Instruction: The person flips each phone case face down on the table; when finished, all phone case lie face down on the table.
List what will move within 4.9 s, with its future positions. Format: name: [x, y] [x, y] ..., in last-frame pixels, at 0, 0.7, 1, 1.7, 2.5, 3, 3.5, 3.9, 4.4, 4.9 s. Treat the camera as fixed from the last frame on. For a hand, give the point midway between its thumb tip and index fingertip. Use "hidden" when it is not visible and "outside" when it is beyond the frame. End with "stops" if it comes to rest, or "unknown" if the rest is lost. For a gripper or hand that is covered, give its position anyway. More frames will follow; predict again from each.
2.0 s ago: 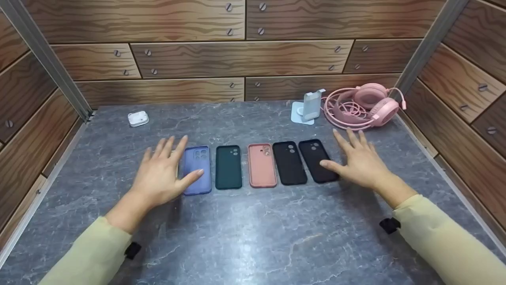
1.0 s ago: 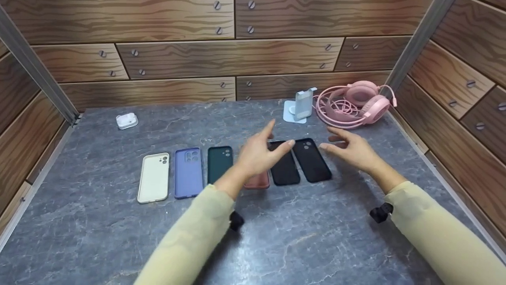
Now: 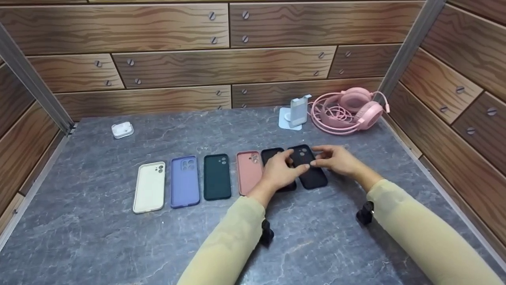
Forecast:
left hand: [305, 160] [307, 169] [308, 170] [307, 172] [307, 172] [308, 172] [308, 168] [318, 166] stops

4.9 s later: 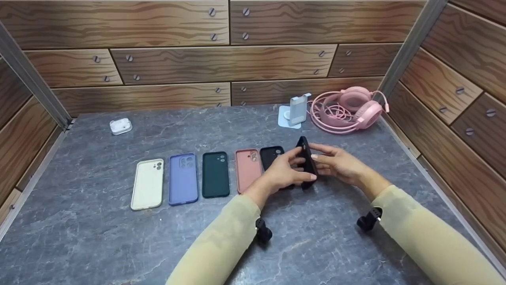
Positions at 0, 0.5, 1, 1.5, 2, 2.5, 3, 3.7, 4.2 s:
left hand: [314, 164] [310, 163] [305, 163] [302, 164] [301, 162] [303, 161] [304, 159] [305, 163] [305, 164]
right hand: [316, 155] [310, 155] [309, 157] [307, 160] [309, 156] [312, 156] [316, 156] stops

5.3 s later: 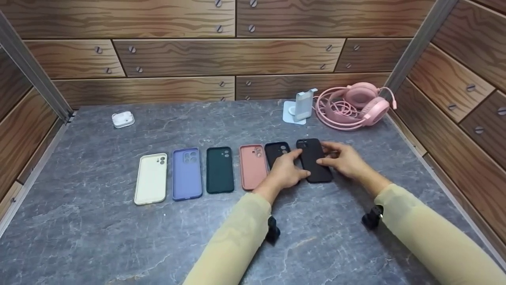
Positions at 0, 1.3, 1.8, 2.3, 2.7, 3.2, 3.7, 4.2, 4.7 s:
left hand: [311, 163] [307, 157] [284, 152] [279, 160] [281, 164] stops
right hand: [324, 156] [324, 159] [315, 155] [297, 160] [297, 163] [298, 164] [300, 162] [302, 160] [304, 160]

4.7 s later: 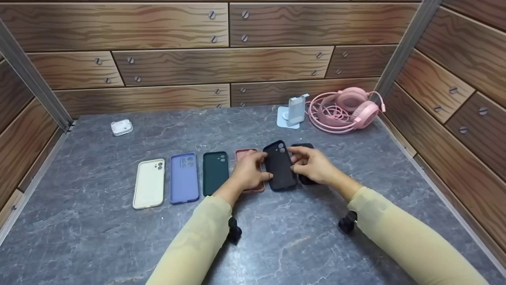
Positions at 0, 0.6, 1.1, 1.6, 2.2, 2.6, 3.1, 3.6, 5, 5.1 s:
left hand: [277, 167] [279, 168] [285, 168] [292, 168] [291, 168] [290, 168] [289, 167] [288, 166] [285, 162] [284, 162]
right hand: [298, 162] [296, 161] [299, 158] [298, 159] [293, 159] [290, 159] [289, 158] stops

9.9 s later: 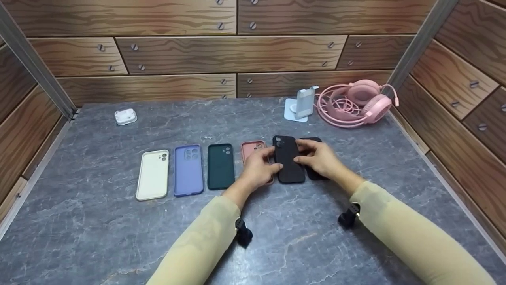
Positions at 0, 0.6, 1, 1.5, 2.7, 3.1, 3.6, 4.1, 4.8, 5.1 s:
left hand: [285, 159] [285, 161] [285, 161] [285, 161] [253, 154] [253, 159] [255, 162] [254, 163] [254, 163] [256, 159]
right hand: [302, 154] [302, 153] [302, 153] [301, 154] [283, 153] [275, 158] [273, 161] [274, 162] [271, 156] [272, 155]

